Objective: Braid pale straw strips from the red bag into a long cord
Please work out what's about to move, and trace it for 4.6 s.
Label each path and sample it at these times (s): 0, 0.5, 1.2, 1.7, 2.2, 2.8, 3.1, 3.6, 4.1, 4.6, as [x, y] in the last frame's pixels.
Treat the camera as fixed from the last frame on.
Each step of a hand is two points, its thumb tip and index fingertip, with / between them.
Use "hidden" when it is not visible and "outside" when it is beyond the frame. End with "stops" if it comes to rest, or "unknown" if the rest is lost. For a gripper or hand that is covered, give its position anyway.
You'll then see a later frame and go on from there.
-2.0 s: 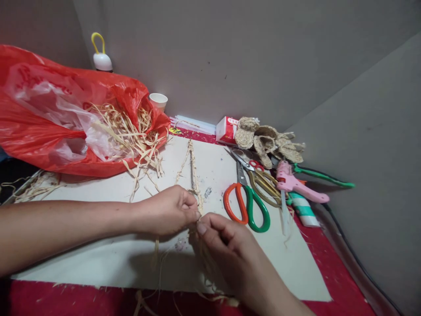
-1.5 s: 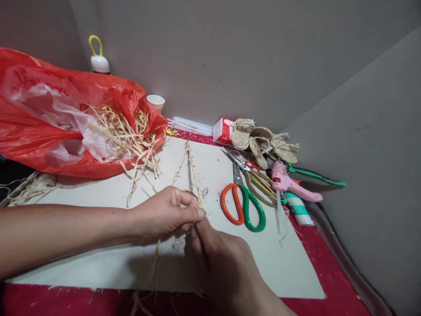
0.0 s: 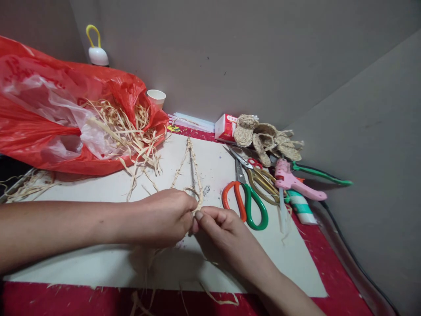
left hand: [192, 218]/[186, 231] [192, 225]/[195, 228] [194, 215]/[188, 229] [206, 216]/[190, 228] [197, 218]/[187, 221] [204, 218]/[194, 222] [209, 215]/[198, 224] [209, 217]/[202, 233] [213, 211]/[199, 225] [206, 214]/[198, 227]
right hand: [194, 211]/[200, 234] [190, 212]/[199, 235] [193, 214]/[187, 229] [191, 219]/[193, 236] [196, 220]/[204, 236] [196, 234]/[201, 255] [203, 235]/[201, 247] [208, 241]/[198, 242] [239, 228]/[235, 249] [198, 214]/[193, 230]

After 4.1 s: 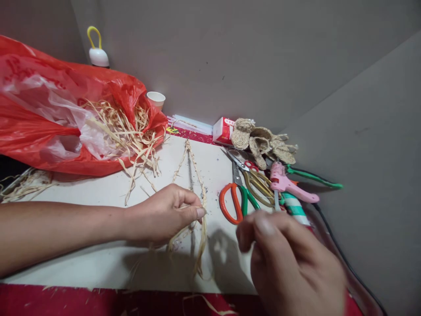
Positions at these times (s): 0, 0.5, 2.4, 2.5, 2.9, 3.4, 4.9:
braided straw cord: [201, 186] [199, 186] [196, 186] [196, 185] [196, 185] [190, 186] [188, 189]
left hand: [211, 213]/[197, 226] [204, 216]/[196, 228] [190, 236]/[197, 232] unknown
right hand: [236, 229]/[232, 250] [196, 215]/[191, 231] [188, 215]/[201, 240] [189, 216]/[201, 238] [190, 215]/[200, 235] [187, 221]/[184, 240] [187, 228]/[194, 250]

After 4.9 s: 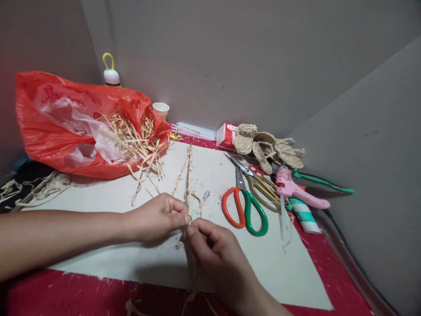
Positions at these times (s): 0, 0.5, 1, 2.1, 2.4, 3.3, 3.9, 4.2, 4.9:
pale straw strip: hidden hidden hidden hidden hidden hidden [147, 161] [151, 163] [147, 149]
left hand: [197, 221]/[184, 230] [193, 218]/[182, 232] [196, 225]/[190, 237] [193, 226]/[183, 239] [189, 225]/[179, 236] [191, 226]/[190, 240] [177, 199]/[165, 210] [149, 168]/[139, 176] [145, 152]/[132, 161]
right hand: [187, 226]/[193, 247] [189, 238]/[187, 248] [181, 271]/[174, 272] [182, 219]/[191, 235] [179, 234]/[185, 249] [182, 217]/[188, 238] [186, 215]/[204, 233] stops

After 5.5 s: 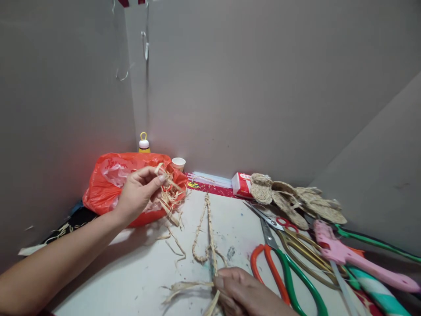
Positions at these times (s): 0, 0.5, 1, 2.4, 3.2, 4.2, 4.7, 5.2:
pale straw strip: [170, 182] [171, 216] [178, 255] [206, 282] hidden hidden hidden hidden
left hand: [167, 177]/[164, 180] [175, 194]/[166, 207] [177, 242]/[175, 250] [211, 281]/[210, 275] [209, 282]/[206, 284] unknown
right hand: [212, 274]/[234, 304] [212, 274]/[234, 303] [212, 276]/[234, 304] [215, 275]/[233, 305] [212, 281]/[223, 311] [205, 277]/[220, 313] [202, 281]/[205, 308] [204, 279]/[210, 304]

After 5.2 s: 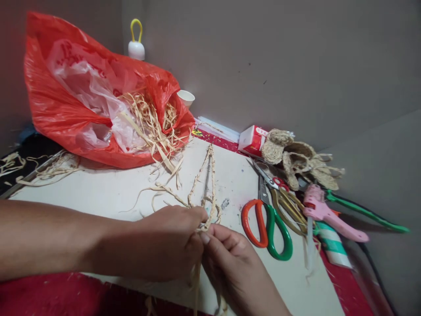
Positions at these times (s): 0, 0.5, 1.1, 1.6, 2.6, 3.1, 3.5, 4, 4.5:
left hand: [194, 236]/[195, 241] [200, 238]/[194, 242] [196, 235]/[190, 243] [202, 241]/[192, 249] [213, 239]/[198, 252] [215, 244]/[206, 260] [215, 244]/[206, 251] [219, 245]/[206, 257] unknown
right hand: [201, 231]/[201, 251] [199, 233]/[201, 254] [197, 239]/[203, 258] [197, 242]/[202, 260] [202, 259]/[196, 264] [203, 266]/[193, 256] unknown

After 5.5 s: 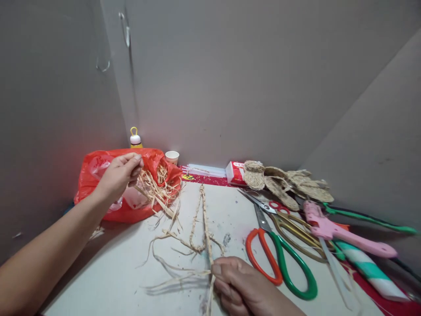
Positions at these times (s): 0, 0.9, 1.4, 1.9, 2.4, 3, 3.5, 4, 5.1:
pale straw strip: [147, 179] [153, 178] [175, 208] [188, 259] [179, 242] [175, 234] [197, 263] [199, 280] hidden
left hand: [145, 160]/[143, 169] [152, 167]/[153, 170] [174, 208]/[176, 208] [171, 272]/[173, 269] [178, 231]/[165, 240] [175, 220]/[176, 225] [199, 262]/[195, 263] [206, 276]/[203, 274] [199, 278]/[198, 280]

